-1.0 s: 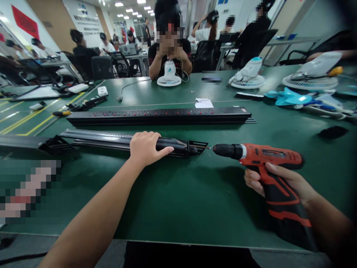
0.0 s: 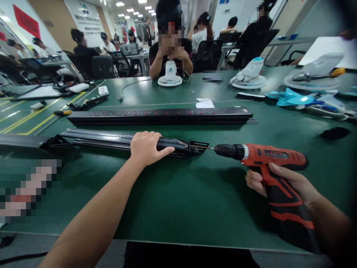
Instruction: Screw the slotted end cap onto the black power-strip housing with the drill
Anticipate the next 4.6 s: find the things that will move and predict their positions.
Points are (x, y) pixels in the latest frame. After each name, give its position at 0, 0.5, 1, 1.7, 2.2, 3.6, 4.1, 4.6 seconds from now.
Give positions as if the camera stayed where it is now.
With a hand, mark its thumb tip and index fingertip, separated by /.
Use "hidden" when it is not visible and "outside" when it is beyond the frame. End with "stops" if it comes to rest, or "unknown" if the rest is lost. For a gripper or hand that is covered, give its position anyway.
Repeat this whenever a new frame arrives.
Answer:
orange and black cordless drill: (270, 172) (270, 172) (271, 172) (272, 172) (271, 171) (279, 170) (271, 164) (267, 164)
left hand: (174, 146)/(161, 141) (173, 146)/(161, 141) (173, 146)/(161, 141) (173, 146)/(160, 140) (173, 146)/(160, 140) (172, 147)/(160, 140) (172, 146)/(165, 136) (192, 147)/(191, 145)
right hand: (270, 166)/(257, 170) (272, 166)/(251, 166) (273, 166)/(250, 166) (274, 164)/(262, 171) (271, 167)/(250, 169) (279, 168)/(252, 165) (271, 157)/(252, 154) (266, 156)/(249, 156)

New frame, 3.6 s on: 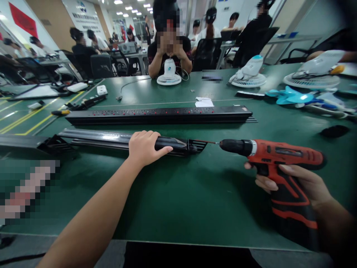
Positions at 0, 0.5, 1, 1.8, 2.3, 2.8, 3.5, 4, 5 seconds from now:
orange and black cordless drill: (279, 169) (270, 162) (266, 162) (266, 162) (266, 162) (265, 162) (266, 162) stops
left hand: (172, 146)/(160, 140) (171, 146)/(165, 136) (191, 146)/(191, 144) (184, 146)/(188, 144) (188, 143)/(188, 142) (202, 162)/(196, 155) (178, 164)/(175, 158) (166, 140)/(169, 136) (169, 151)/(168, 138)
right hand: (279, 167)/(252, 164) (270, 156)/(251, 153) (266, 155)/(248, 155) (267, 154)/(249, 151) (267, 154)/(247, 150) (267, 154)/(248, 151) (267, 154)/(250, 150) (269, 154)/(251, 153) (272, 152)/(253, 150)

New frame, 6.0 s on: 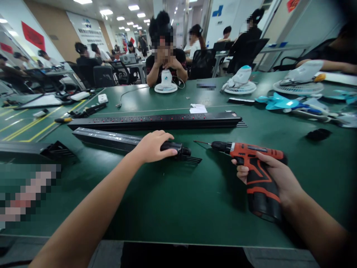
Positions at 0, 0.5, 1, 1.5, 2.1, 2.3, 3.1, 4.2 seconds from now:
left hand: (176, 150)/(173, 140) (188, 157)/(184, 144) (188, 156)/(184, 145) (188, 154)/(185, 140) (193, 157)/(188, 140) (192, 154)/(187, 139) (189, 153)/(183, 141) (188, 151)/(181, 139)
right hand: (257, 154)/(239, 153) (257, 154)/(238, 152) (256, 154)/(239, 156) (258, 153)/(242, 155) (258, 154)/(241, 154) (258, 154)/(240, 155) (249, 164)/(238, 156) (250, 160)/(238, 156)

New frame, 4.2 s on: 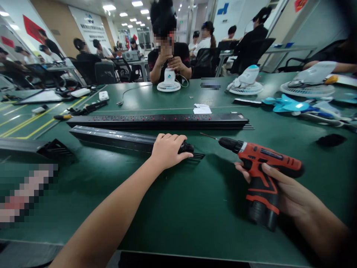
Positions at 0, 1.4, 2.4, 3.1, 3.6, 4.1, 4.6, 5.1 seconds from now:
left hand: (192, 154)/(184, 141) (190, 155)/(183, 141) (190, 155)/(184, 142) (190, 155)/(184, 142) (190, 155)/(184, 142) (190, 156)/(183, 142) (190, 159)/(183, 144) (186, 160)/(183, 143)
right hand: (260, 167)/(246, 160) (268, 164)/(243, 170) (266, 162)/(241, 170) (267, 163)/(241, 170) (266, 163)/(241, 170) (270, 162)/(243, 168) (276, 157)/(249, 160) (274, 159)/(246, 165)

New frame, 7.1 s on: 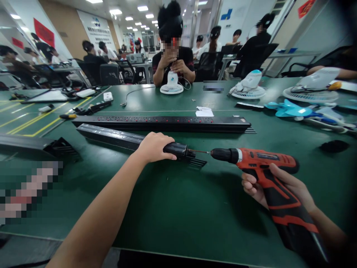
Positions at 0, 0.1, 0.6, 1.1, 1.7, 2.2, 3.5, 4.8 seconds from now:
left hand: (176, 157)/(172, 147) (175, 156)/(173, 144) (167, 156)/(162, 143) (163, 154)/(154, 143) stops
right hand: (271, 165)/(250, 166) (271, 166)/(250, 168) (270, 165)/(250, 168) (270, 166)/(251, 171) (270, 166)/(253, 175) (270, 165)/(254, 175) (277, 166)/(247, 168) (275, 170)/(248, 173)

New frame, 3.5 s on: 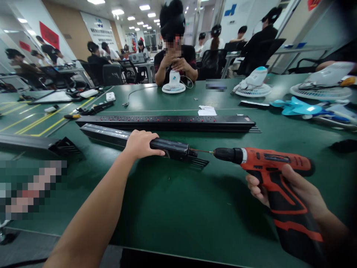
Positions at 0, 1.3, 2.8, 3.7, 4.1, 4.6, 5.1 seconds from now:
right hand: (283, 167)/(252, 169) (281, 170)/(252, 174) (278, 170)/(252, 181) (270, 173)/(250, 174) (266, 170)/(243, 174) (266, 172)/(245, 177) (275, 173)/(248, 171)

